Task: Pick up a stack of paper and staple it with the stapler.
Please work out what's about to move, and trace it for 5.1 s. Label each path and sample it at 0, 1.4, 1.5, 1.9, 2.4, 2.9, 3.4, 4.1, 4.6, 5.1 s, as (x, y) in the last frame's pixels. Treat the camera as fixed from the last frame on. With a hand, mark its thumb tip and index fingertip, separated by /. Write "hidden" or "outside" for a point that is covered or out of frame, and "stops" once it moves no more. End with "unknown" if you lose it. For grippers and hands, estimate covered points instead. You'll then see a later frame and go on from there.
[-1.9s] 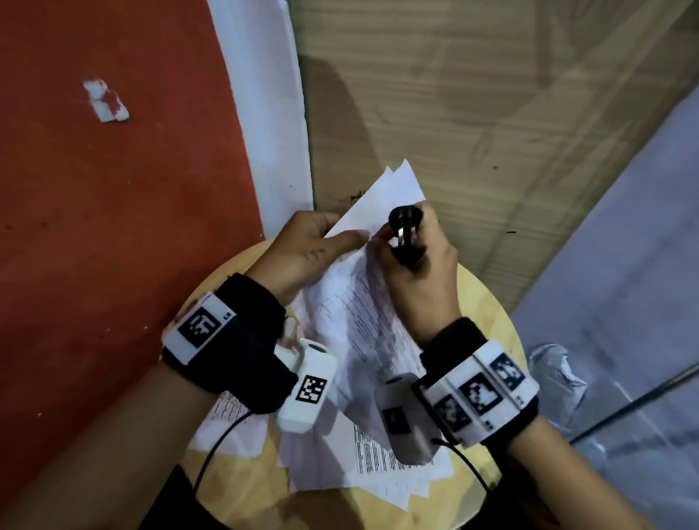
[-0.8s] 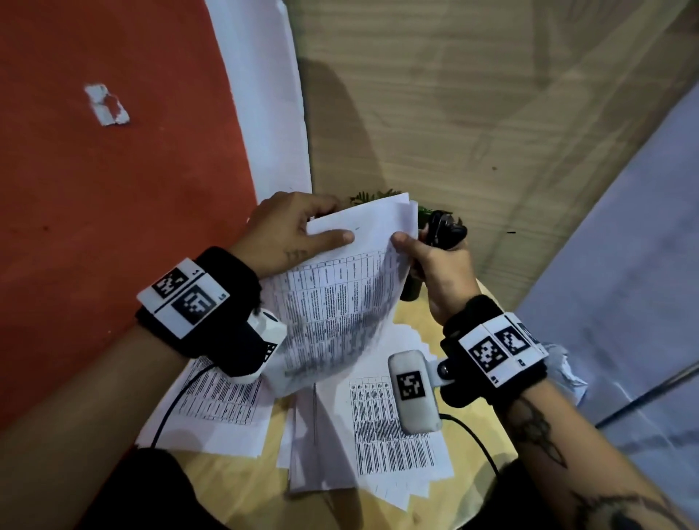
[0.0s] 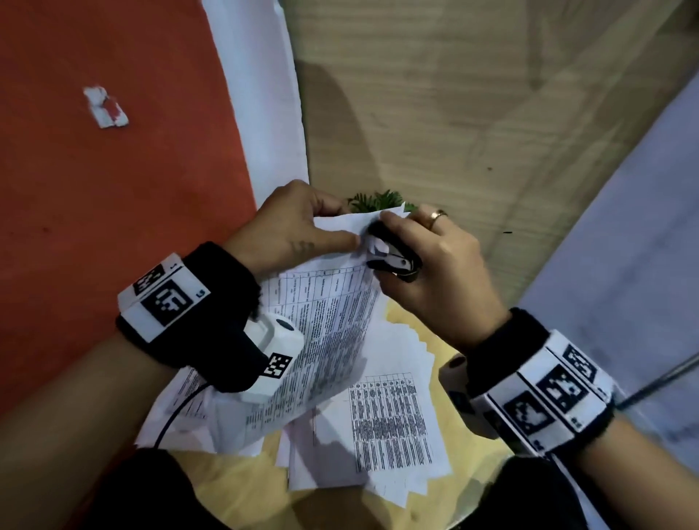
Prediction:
small black stapler: (392, 250) (382, 249) (384, 250) (398, 242) (402, 233) (402, 310) (390, 295) (373, 273) (347, 285) (378, 378)
printed paper stack: (313, 328) hidden hidden (323, 322) (352, 305) (320, 315) (333, 294) hidden (254, 299) (212, 357)
left hand: (366, 241)/(361, 237) (369, 244)/(369, 236) (369, 245)/(370, 236) (367, 236)/(376, 232) (368, 219)/(357, 228) (335, 236)/(318, 238) (331, 232)/(317, 239) (317, 237)/(309, 232) (242, 302)/(235, 286) (181, 338)/(171, 331)
right hand: (378, 267)/(379, 216) (371, 261)/(374, 242) (372, 260)/(374, 247) (379, 249)/(371, 224) (375, 236)/(378, 206) (382, 319)/(390, 303) (383, 309)/(368, 272) (374, 292)/(357, 263) (340, 292)/(343, 279) (368, 376)/(373, 374)

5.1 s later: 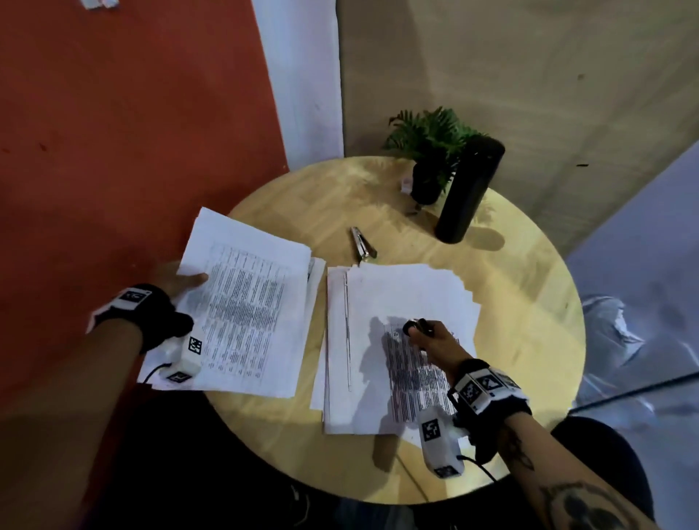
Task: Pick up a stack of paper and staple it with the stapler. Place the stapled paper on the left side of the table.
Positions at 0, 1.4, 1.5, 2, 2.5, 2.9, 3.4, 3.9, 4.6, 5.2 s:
small black stapler: (418, 328) (433, 337) (456, 327) (509, 261) (547, 232) (628, 212) (613, 153) (513, 137) (511, 144) (490, 168)
printed paper stack: (240, 304) (245, 375) stops
printed paper stack: (393, 348) (406, 345) (410, 346) (423, 293) (436, 265) (488, 252) (494, 289) (480, 333) (493, 352) (480, 380)
left hand: (206, 276)/(196, 268) (377, 311)/(360, 305) (376, 314)/(365, 307) (367, 275)/(368, 256) (360, 234)/(320, 208) (432, 173)/(393, 171) (452, 135)/(426, 146) (457, 122)/(450, 122) (482, 125)/(481, 139) (466, 139)/(484, 150)
right hand: (408, 326)/(412, 323) (427, 333)/(423, 335) (447, 324)/(445, 320) (522, 253)/(497, 244) (587, 233)/(523, 209) outside/(593, 185) (554, 176)/(607, 95) (480, 186)/(492, 68) (486, 183)/(479, 110) (469, 194)/(480, 157)

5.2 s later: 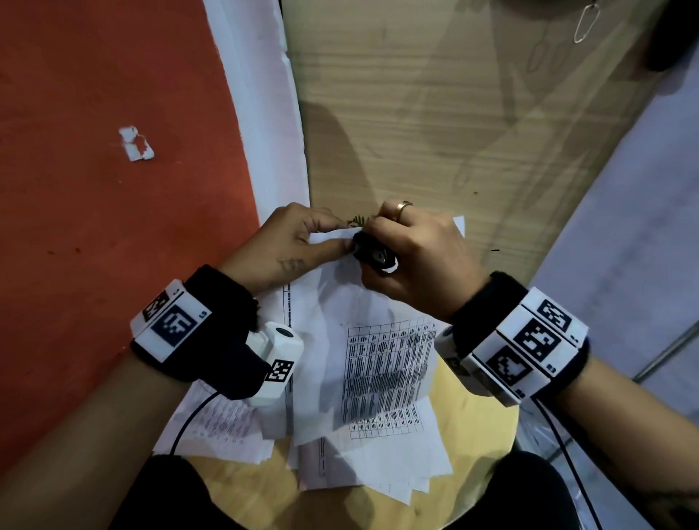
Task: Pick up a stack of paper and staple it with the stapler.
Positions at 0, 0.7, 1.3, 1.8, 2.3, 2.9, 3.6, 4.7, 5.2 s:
small black stapler: (375, 251) (391, 238) (400, 289) (394, 273) (397, 271) (402, 254) (392, 257) (411, 310) (381, 306)
printed paper stack: (363, 333) (374, 311) (358, 276) (359, 287) (376, 277) (394, 316) (383, 334) (345, 315) (348, 304)
left hand: (362, 239)/(365, 244) (363, 228)/(362, 226) (359, 229)/(346, 236) (354, 252)/(344, 250) (384, 248)/(369, 243) (394, 242)/(384, 246) (387, 252)/(385, 254) (332, 260)/(324, 265) (326, 273)/(329, 263)
right hand: (367, 264)/(370, 247) (372, 241)/(375, 221) (385, 292)/(396, 290) (381, 288)/(377, 258) (381, 289)/(377, 257) (392, 268)/(387, 235) (382, 263)/(384, 245) (397, 316)/(401, 298) (375, 317)/(371, 297)

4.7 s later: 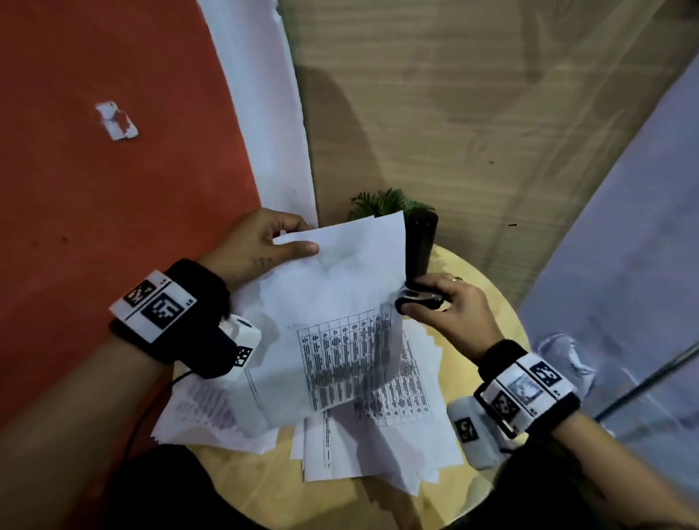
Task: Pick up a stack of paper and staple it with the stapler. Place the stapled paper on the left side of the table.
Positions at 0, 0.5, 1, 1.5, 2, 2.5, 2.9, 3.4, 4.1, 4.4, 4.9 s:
small black stapler: (418, 298) (383, 295) (385, 280) (400, 387) (405, 390) (404, 391) (404, 390) (420, 372) (439, 277) (454, 255) (498, 208)
printed paper stack: (328, 322) (334, 302) (295, 297) (238, 366) (237, 373) (234, 391) stops
printed paper stack: (377, 426) (377, 426) (377, 426) (377, 426) (377, 426) (380, 363) (399, 358) (402, 356) (389, 290) (383, 260) (395, 235)
left hand: (325, 246)/(317, 252) (320, 260)/(325, 248) (262, 290)/(254, 272) (215, 343)/(189, 332) (263, 406)/(249, 375) (332, 370)/(321, 356) (354, 383)/(347, 363) (337, 339)/(332, 333) (325, 269)/(309, 259) (339, 228)/(322, 182) (350, 194)/(339, 198)
right hand: (402, 305)/(407, 284) (378, 307)/(372, 285) (380, 285)/(380, 279) (397, 383)/(397, 396) (399, 378)/(403, 399) (398, 379)/(402, 398) (400, 381)/(402, 398) (417, 369)/(416, 370) (457, 290)/(435, 266) (482, 278)/(452, 243) (497, 225)/(496, 195)

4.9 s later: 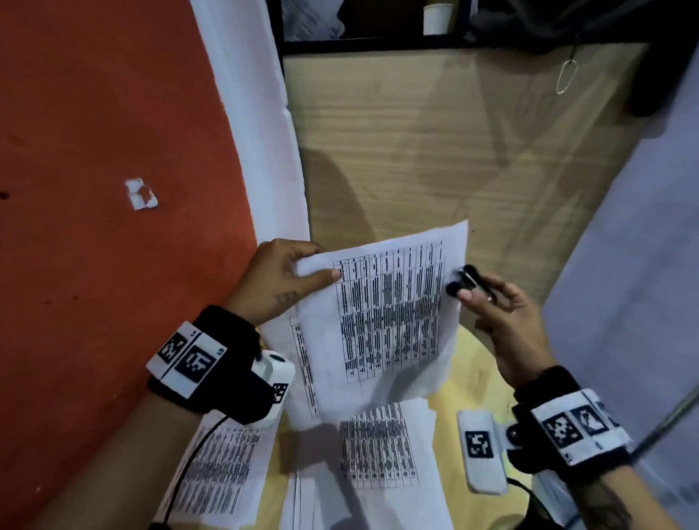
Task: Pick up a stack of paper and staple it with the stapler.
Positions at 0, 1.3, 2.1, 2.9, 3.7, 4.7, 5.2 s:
small black stapler: (469, 284) (357, 287) (368, 290) (400, 283) (399, 273) (404, 286) (392, 301)
printed paper stack: (377, 319) (341, 371) (340, 359) (339, 352) (343, 353) (347, 345) (340, 330)
left hand: (344, 270)/(335, 272) (350, 279)/(339, 285) (346, 282)/(349, 284) (336, 276)/(343, 281) (360, 280)/(353, 293) (356, 272)/(354, 280) (327, 274)/(321, 272)
right hand: (468, 300)/(468, 272) (353, 303)/(340, 271) (352, 294)/(347, 268) (399, 269)/(390, 272) (358, 292)/(384, 284) (366, 299)/(382, 296) (382, 314)/(390, 298)

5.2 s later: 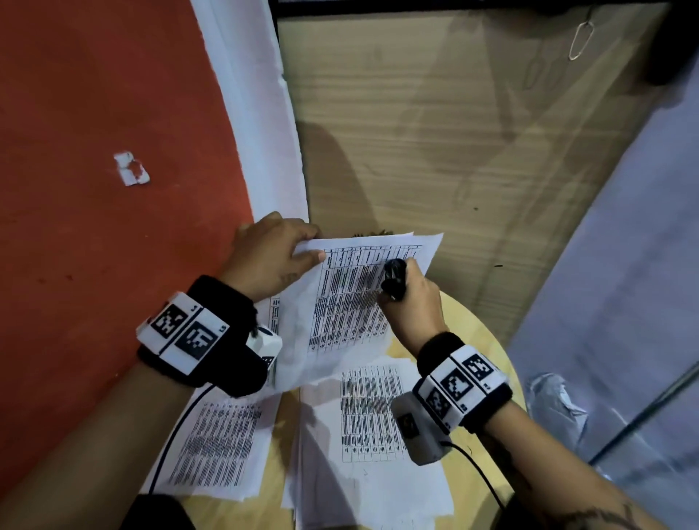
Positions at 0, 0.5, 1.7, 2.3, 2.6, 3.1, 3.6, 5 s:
small black stapler: (394, 279) (399, 238) (391, 279) (366, 274) (360, 271) (363, 272) (367, 278) (398, 355)
printed paper stack: (344, 306) (350, 304) (350, 326) (339, 352) (340, 354) (343, 351) (345, 371) (323, 329)
left hand: (328, 250)/(322, 249) (335, 251)/(326, 250) (350, 262)/(337, 259) (350, 264)/(332, 273) (352, 258)/(326, 266) (356, 265)/(341, 269) (363, 271)/(345, 276) (326, 265)/(313, 268)
right hand: (385, 291)/(392, 276) (376, 249)/(380, 240) (347, 306)/(378, 269) (358, 298)/(358, 256) (358, 300)/(350, 257) (361, 296)/(356, 260) (358, 294)/(362, 272) (389, 360)/(406, 368)

